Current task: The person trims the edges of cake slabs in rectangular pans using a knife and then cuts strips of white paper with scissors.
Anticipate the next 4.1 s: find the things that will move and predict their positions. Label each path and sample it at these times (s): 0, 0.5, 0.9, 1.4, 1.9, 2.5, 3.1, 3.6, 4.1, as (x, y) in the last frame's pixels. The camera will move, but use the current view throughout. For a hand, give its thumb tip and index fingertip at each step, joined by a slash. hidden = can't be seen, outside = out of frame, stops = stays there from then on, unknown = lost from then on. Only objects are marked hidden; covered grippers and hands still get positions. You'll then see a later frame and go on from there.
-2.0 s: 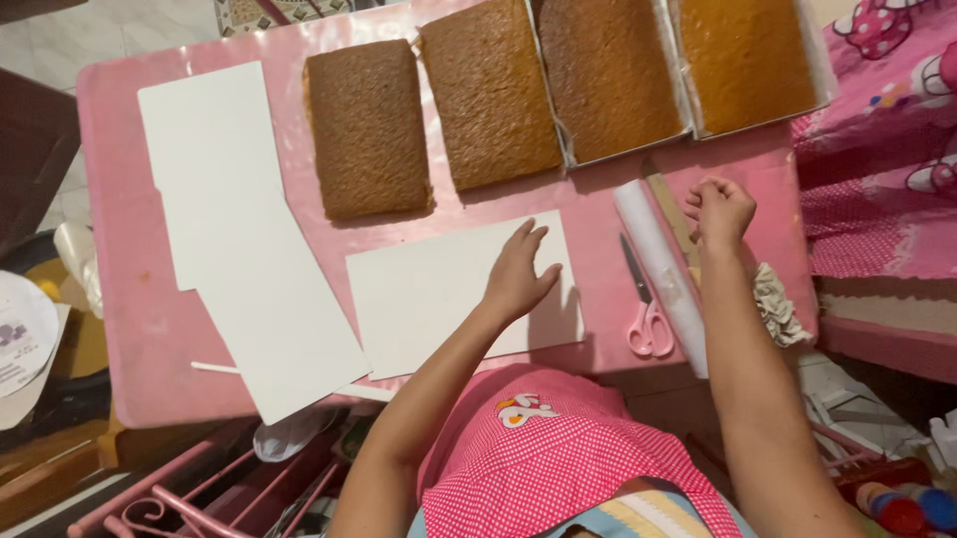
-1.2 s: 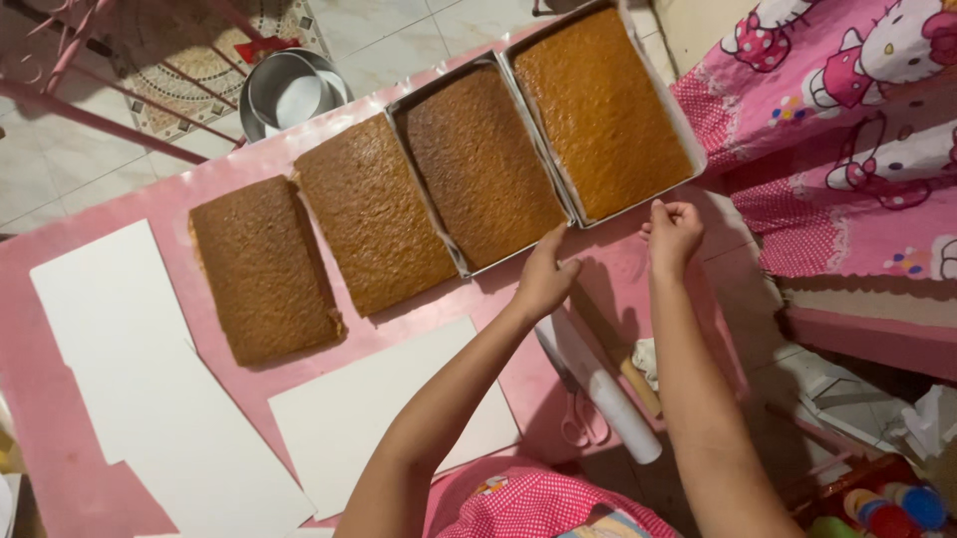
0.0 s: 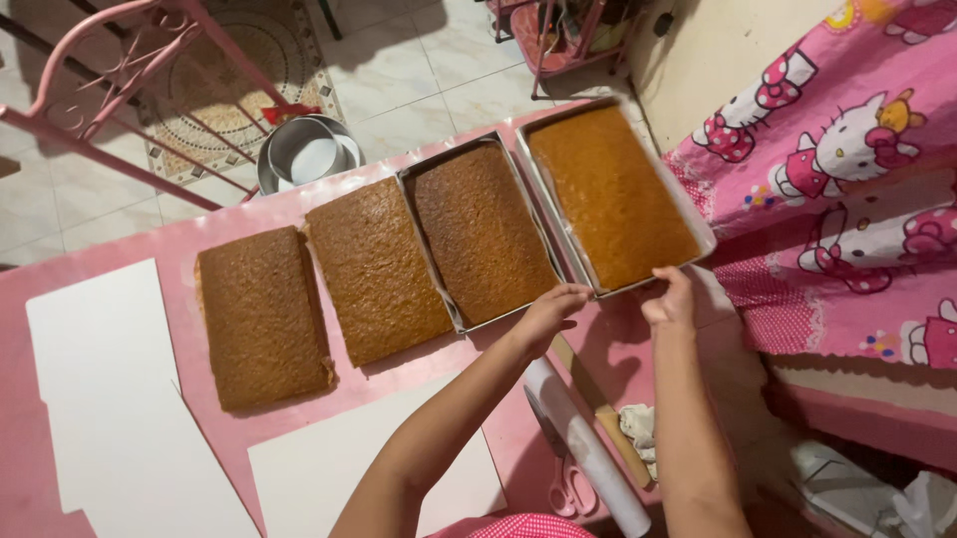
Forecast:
golden cake in rectangular metal pan: (615, 197) (547, 251) (428, 384) (380, 440) (382, 444) (384, 438) (385, 440) (381, 441) (375, 445)
left hand: (587, 294)/(589, 288) (440, 265)/(434, 254) (308, 392)/(312, 376) (275, 504)/(274, 484) (285, 523)/(288, 506) (293, 519)/(294, 500) (296, 519)/(295, 500) (285, 524)/(288, 510) (286, 527)/(285, 512)
right hand: (651, 255)/(659, 260) (627, 326)/(621, 294) (498, 420)/(502, 394) (459, 415)/(453, 390) (454, 368)/(466, 378) (463, 361)/(465, 384) (461, 370)/(475, 373) (466, 365)/(471, 368) (457, 370)/(465, 379)

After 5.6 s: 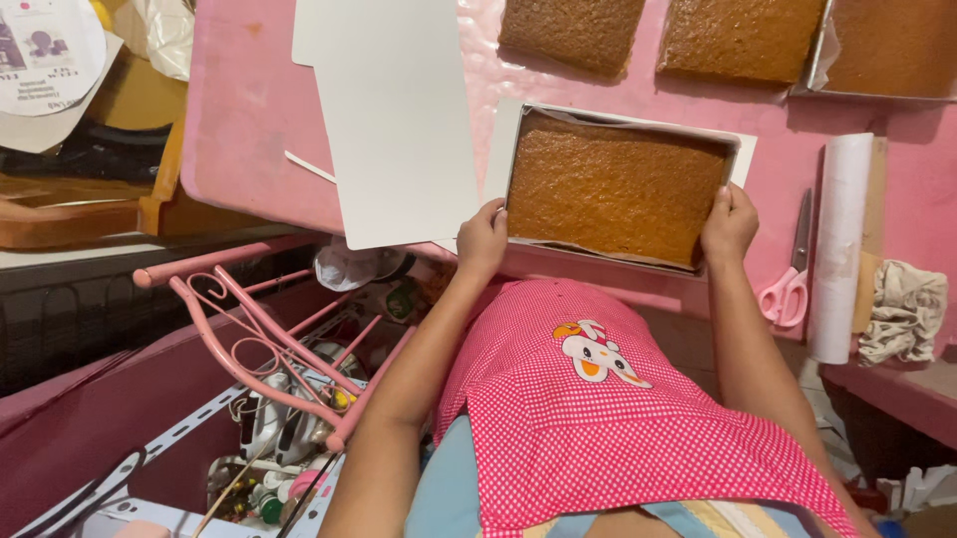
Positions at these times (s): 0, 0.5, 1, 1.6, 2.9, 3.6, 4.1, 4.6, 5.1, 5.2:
golden cake in rectangular metal pan: (619, 190) (619, 191) (624, 184) (618, 183) (641, 170) (641, 154) (640, 158) (635, 177) (623, 188) (622, 188)
pink-handled scissors: (796, 269) (796, 269) (796, 269) (796, 269) (796, 269) (796, 269) (796, 269) (796, 269) (796, 269) (805, 234)
left hand: (501, 213)/(503, 202) (508, 213)/(506, 196) (520, 211)/(501, 174) (541, 185)/(512, 144) (570, 135)/(547, 93) (568, 131)/(547, 96) (566, 130)/(547, 91) (563, 140)/(549, 91) (583, 151)/(570, 106) (584, 150)/(571, 106)
right hand: (726, 189)/(718, 187) (724, 185)/(719, 178) (735, 191)/(727, 190) (739, 212)/(738, 209) (743, 149)/(750, 123) (747, 147)/(740, 129) (746, 155)/(752, 132) (749, 149)/(754, 126) (801, 231)/(813, 218) (783, 248)/(797, 232)

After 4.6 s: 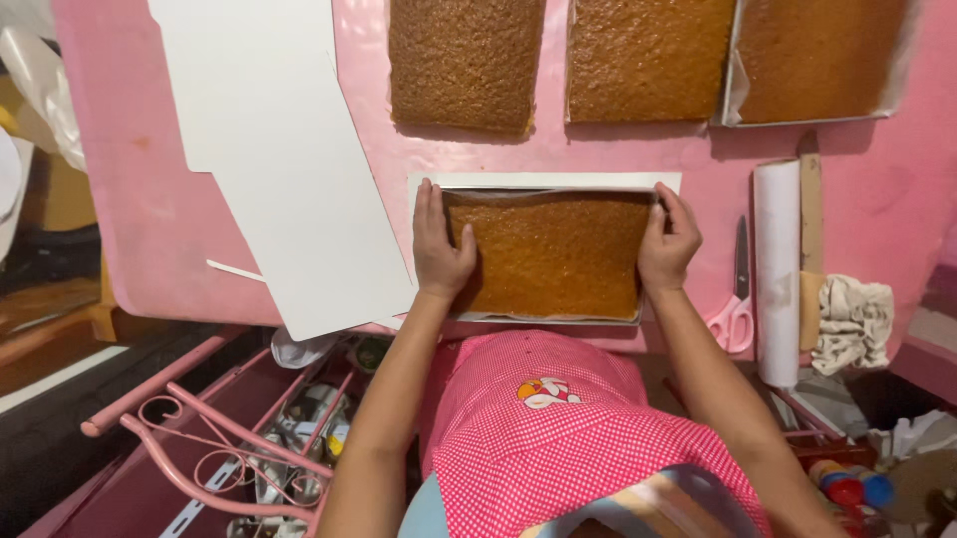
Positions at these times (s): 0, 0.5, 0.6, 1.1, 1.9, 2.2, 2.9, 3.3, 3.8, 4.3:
pink-handled scissors: (739, 296) (739, 296) (743, 271) (715, 273) (693, 202) (590, 177) (537, 160) (540, 165) (522, 160) (487, 155)
left hand: (466, 225)/(438, 184) (489, 231)/(467, 190) (490, 230)/(468, 189) (490, 229)/(468, 190) (455, 195)/(427, 175) (447, 190)/(432, 186) (446, 197)/(439, 193) (439, 192)/(429, 182) (439, 185)/(431, 188) (434, 187)/(430, 196)
right hand: (660, 206)/(660, 185) (728, 273)/(737, 261) (713, 289)/(725, 272) (710, 284)/(718, 261) (693, 216)/(673, 186) (610, 183)/(587, 170) (579, 168)/(550, 155) (586, 161)/(563, 165) (572, 155)/(542, 166) (519, 156)/(506, 164)

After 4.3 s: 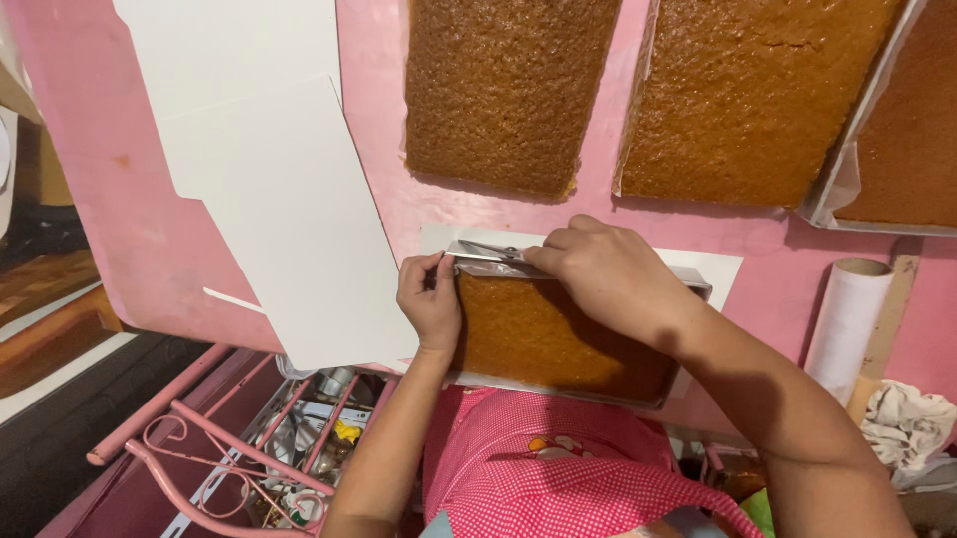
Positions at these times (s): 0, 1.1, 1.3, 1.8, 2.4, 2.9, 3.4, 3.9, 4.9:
golden cake in rectangular metal pan: (565, 332) (567, 334) (568, 337) (568, 332) (568, 331) (563, 327) (574, 355) stops
pink-handled scissors: (511, 254) (557, 272) (587, 273) (668, 279) (757, 294) (789, 316) (736, 356) (720, 358) (678, 440)
left hand: (449, 253)/(443, 260) (451, 256)/(443, 262) (452, 257)/(444, 262) (452, 255)/(444, 261) (451, 257)/(450, 263) (450, 259)/(449, 261) (660, 356)/(668, 329) (671, 422)/(702, 364) (667, 421)/(705, 374)
right hand: (551, 265)/(534, 265) (608, 277)/(593, 284) (639, 282)/(628, 284) (723, 290)/(713, 290) (833, 322)/(797, 301) (839, 346)/(820, 326) (738, 398)/(743, 360) (721, 410)/(721, 362) (675, 495)/(679, 449)

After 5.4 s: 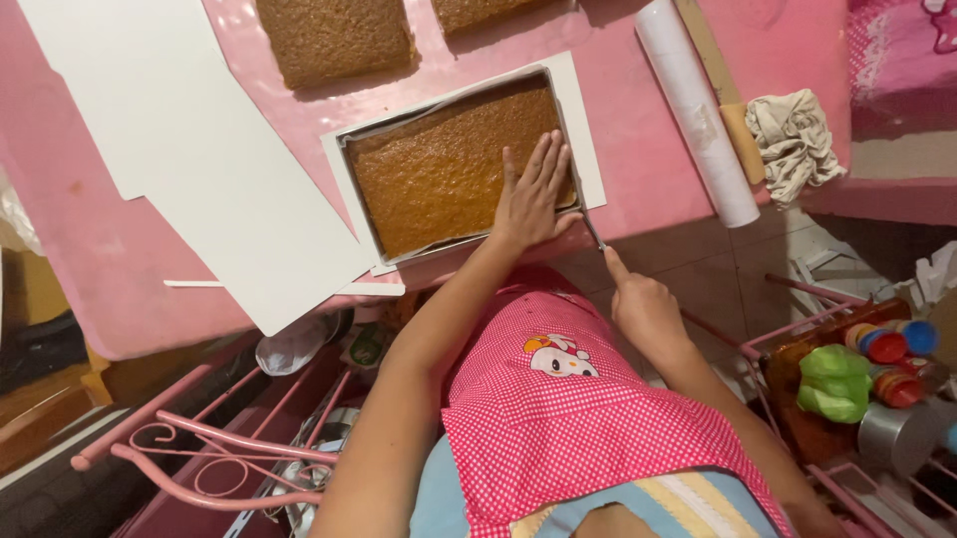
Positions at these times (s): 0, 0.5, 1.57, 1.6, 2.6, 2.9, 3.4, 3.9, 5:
golden cake in rectangular metal pan: (458, 166) (458, 166) (456, 172) (456, 172) (459, 172) (459, 175) (458, 175) (458, 174) (438, 182)
pink-handled scissors: (598, 241) (593, 267) (425, 266) (424, 266) (556, 227) (587, 216) (637, 200) (644, 181) (330, 201)
left hand: (582, 215)/(567, 145) (360, 227)/(334, 206) (358, 207)/(361, 214) (358, 208)/(362, 214) (360, 211)/(361, 214) (362, 212)/(363, 215) (359, 212)/(360, 216) (356, 218)/(344, 208) (382, 281)/(385, 292)
right hand: (623, 292)/(607, 253) (617, 311)/(609, 274) (459, 277)/(435, 270) (458, 277)/(434, 270) (600, 230)/(564, 231) (638, 223)/(600, 218) (693, 200)/(655, 202) (709, 171)/(670, 169) (339, 188)/(335, 188)

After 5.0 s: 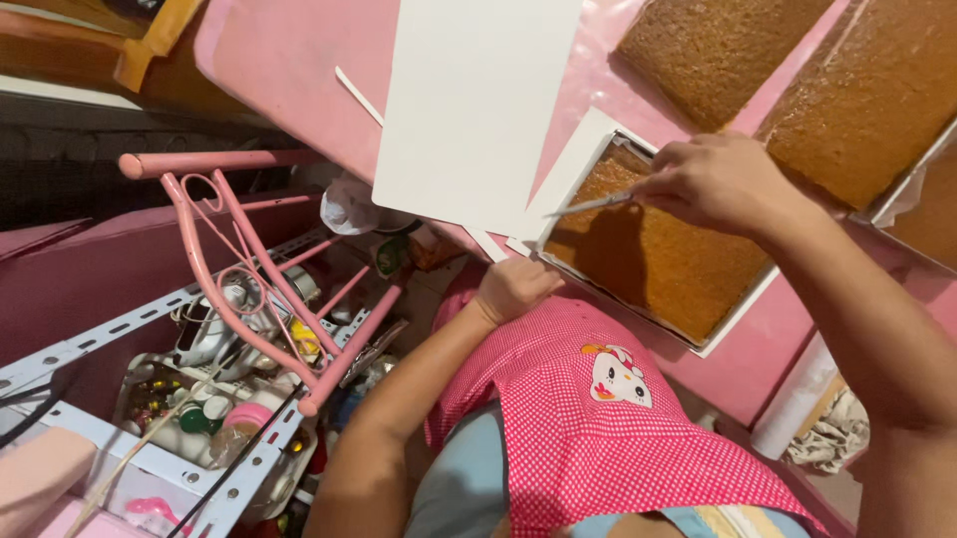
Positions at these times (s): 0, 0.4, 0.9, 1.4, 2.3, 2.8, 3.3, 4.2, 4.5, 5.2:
pink-handled scissors: (616, 197) (552, 221) (550, 215) (612, 130) (665, 94) (722, 143) (777, 313) (774, 356) stops
left hand: (563, 280)/(547, 285) (569, 278)/(563, 283) (561, 275)/(558, 282) (562, 269)/(547, 280) (569, 271)/(548, 279) (598, 278)/(599, 261) (693, 320)/(707, 313) (663, 304)/(681, 296) (609, 253)/(624, 229) (564, 214)/(574, 185)
right hand: (642, 201)/(629, 192) (563, 195)/(570, 203) (558, 187)/(568, 196) (636, 103)/(633, 112) (698, 69)/(682, 83) (764, 163)/(758, 148) (773, 352)/(789, 334) (725, 357)/(743, 347) (717, 320)/(721, 311) (724, 317)/(720, 316)

